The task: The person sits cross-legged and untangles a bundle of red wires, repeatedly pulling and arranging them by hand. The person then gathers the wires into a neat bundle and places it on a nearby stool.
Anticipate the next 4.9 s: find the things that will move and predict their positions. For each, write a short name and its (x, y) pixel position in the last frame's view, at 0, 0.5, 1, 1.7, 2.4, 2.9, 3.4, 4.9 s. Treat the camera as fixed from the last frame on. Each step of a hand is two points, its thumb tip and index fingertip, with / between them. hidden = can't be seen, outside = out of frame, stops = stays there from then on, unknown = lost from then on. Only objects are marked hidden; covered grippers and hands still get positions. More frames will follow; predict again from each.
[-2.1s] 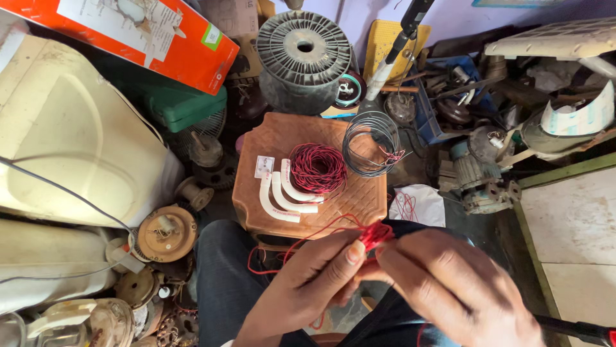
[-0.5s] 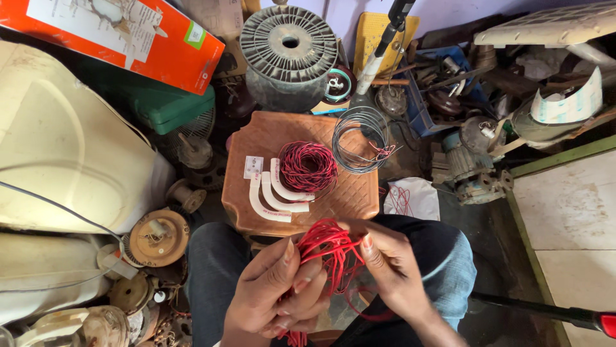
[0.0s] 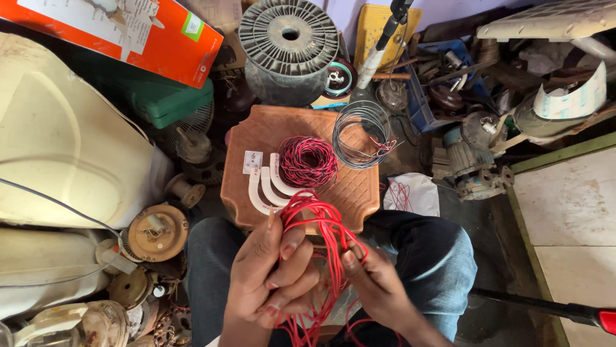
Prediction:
bundle of plain red wire: (320, 251) (327, 251) (330, 250) (407, 215) (363, 245) (343, 238) (336, 229) (450, 232)
left hand: (265, 216)/(284, 252) (269, 210)/(296, 239) (269, 200)/(305, 219) (363, 245)/(370, 230) (353, 241)/(307, 160) (313, 198)/(327, 173) (292, 185)/(313, 173) (353, 247)/(348, 240)
right hand: (342, 258)/(322, 245) (350, 247)/(334, 243) (366, 248)/(351, 251) (465, 224)/(442, 233) (394, 234)/(388, 244) (369, 214)/(364, 229) (363, 210)/(364, 227) (442, 215)/(437, 217)

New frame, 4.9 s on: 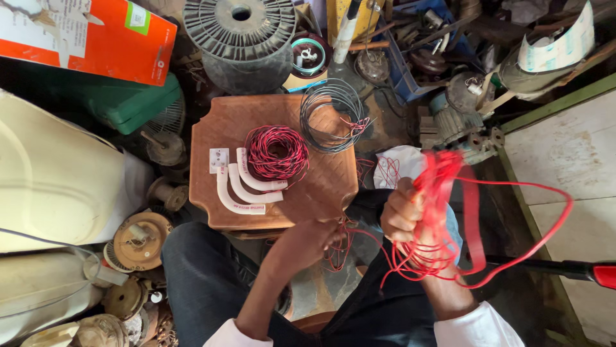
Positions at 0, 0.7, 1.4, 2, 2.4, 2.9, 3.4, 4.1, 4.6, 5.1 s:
bundle of plain red wire: (433, 217) (336, 220) (327, 232) (333, 229) (331, 231) (326, 233) (322, 230) (323, 239) (325, 231) (323, 228)
left hand: (338, 239)/(334, 232) (316, 207)/(325, 201) (282, 197)/(298, 190) (329, 276)/(309, 179) (295, 227)/(308, 194) (283, 216)/(301, 209) (279, 201)/(296, 193) (280, 228)/(291, 210) (276, 206)/(283, 181) (275, 205)/(286, 182)
right hand: (424, 199)/(419, 202) (371, 192)/(358, 205) (353, 200)/(345, 213) (357, 196)/(350, 194) (351, 205)/(340, 205) (346, 211)/(336, 207) (342, 206)/(344, 220) (346, 219)/(337, 207) (347, 217)/(336, 202) (350, 214)/(338, 200)

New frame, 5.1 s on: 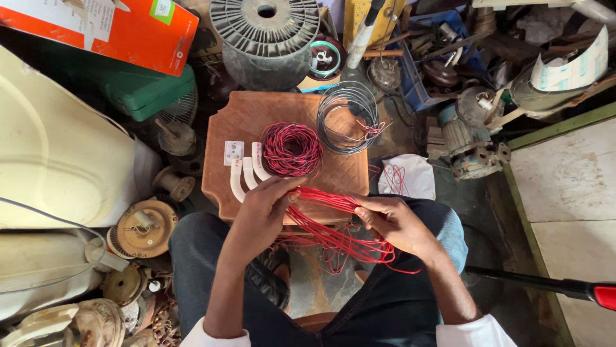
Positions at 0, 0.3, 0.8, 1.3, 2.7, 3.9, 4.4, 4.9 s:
bundle of plain red wire: (334, 225) (334, 224) (331, 223) (335, 243) (350, 222) (351, 224) (348, 219) (345, 216)
left hand: (290, 197)/(303, 176) (292, 196)/(304, 175) (297, 196)/(307, 177) (311, 221)/(335, 195) (330, 187)/(350, 193) (353, 206)/(344, 184) (348, 200)/(337, 182) (338, 197)/(331, 186)
right hand: (360, 213)/(348, 199) (363, 218)/(346, 191) (354, 212)/(344, 186) (330, 227)/(328, 217) (362, 198)/(357, 204) (370, 193)/(359, 218) (371, 194)/(360, 220) (369, 199)/(352, 214)

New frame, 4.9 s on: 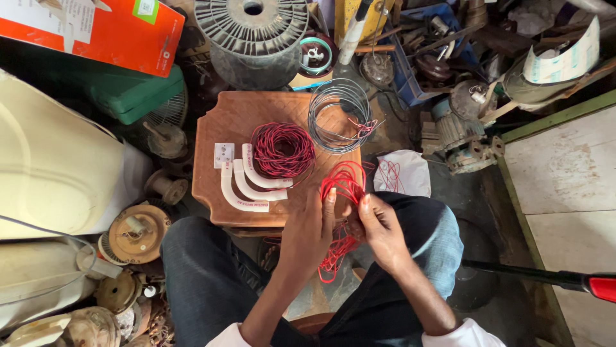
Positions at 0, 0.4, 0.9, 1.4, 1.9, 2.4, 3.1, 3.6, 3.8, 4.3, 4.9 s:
bundle of plain red wire: (341, 219) (344, 216) (342, 224) (355, 229) (365, 228) (361, 219) (409, 210) (398, 209) (383, 211) (375, 210) (376, 220)
left hand: (333, 199)/(326, 188) (334, 202)/(327, 185) (334, 204)/(326, 185) (308, 233)/(316, 217) (315, 233)/(319, 231) (336, 261)/(335, 268) (323, 299)/(316, 298) (308, 276)/(302, 255) (318, 286)/(302, 258) (340, 265)/(331, 253) (306, 202)/(315, 205)
right hand: (366, 200)/(348, 216) (362, 202)/(353, 219) (361, 205)/(348, 214) (386, 200)/(375, 220) (395, 195)/(384, 214) (394, 188)/(383, 208) (440, 180)/(430, 195) (439, 176)/(425, 197) (429, 184)/(417, 202) (423, 186)/(407, 204) (399, 195)/(397, 210)

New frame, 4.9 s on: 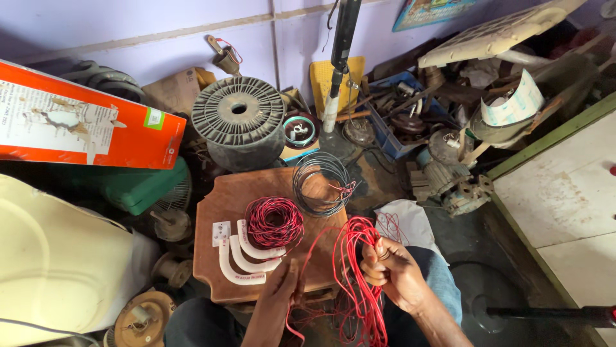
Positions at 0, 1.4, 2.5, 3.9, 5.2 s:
bundle of plain red wire: (362, 272) (341, 260) (332, 258) (379, 245) (354, 284)
left hand: (296, 266)/(307, 267) (335, 264)/(325, 249) (313, 264)/(317, 256) (331, 299)/(331, 272) (314, 266)/(317, 267)
right hand: (375, 245)/(377, 259) (356, 243)/(346, 258) (348, 250)/(335, 262) (411, 227)/(395, 235) (369, 259)/(363, 272)

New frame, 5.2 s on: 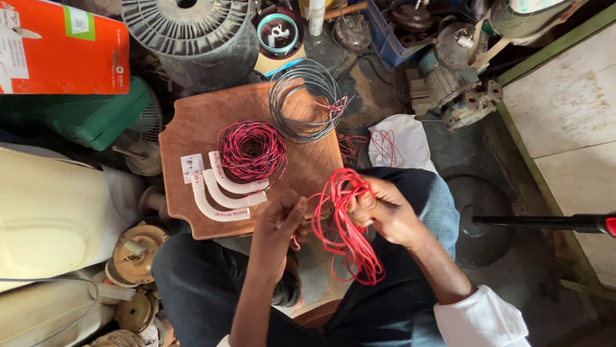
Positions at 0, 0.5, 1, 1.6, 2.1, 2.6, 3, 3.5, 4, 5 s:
bundle of plain red wire: (348, 222) (396, 193) (408, 158) (360, 163) (377, 158) (385, 170) (399, 153) (417, 145) (420, 143) (393, 151)
left hand: (302, 204)/(306, 204) (322, 267)/(331, 266) (324, 242)/(322, 222) (349, 235)/(345, 239) (319, 235)/(315, 226) (288, 229)/(278, 231) (301, 235)/(292, 223) (272, 239)/(270, 237) (302, 257)/(306, 239) (337, 281)/(338, 254)
right hand: (366, 197)/(359, 209) (406, 148)/(403, 157) (451, 142)/(431, 149) (381, 165)/(376, 167) (406, 150)/(399, 153) (413, 140)/(408, 155) (435, 137)/(422, 142) (460, 133)/(445, 136) (450, 139)/(439, 139) (401, 148)/(409, 144)

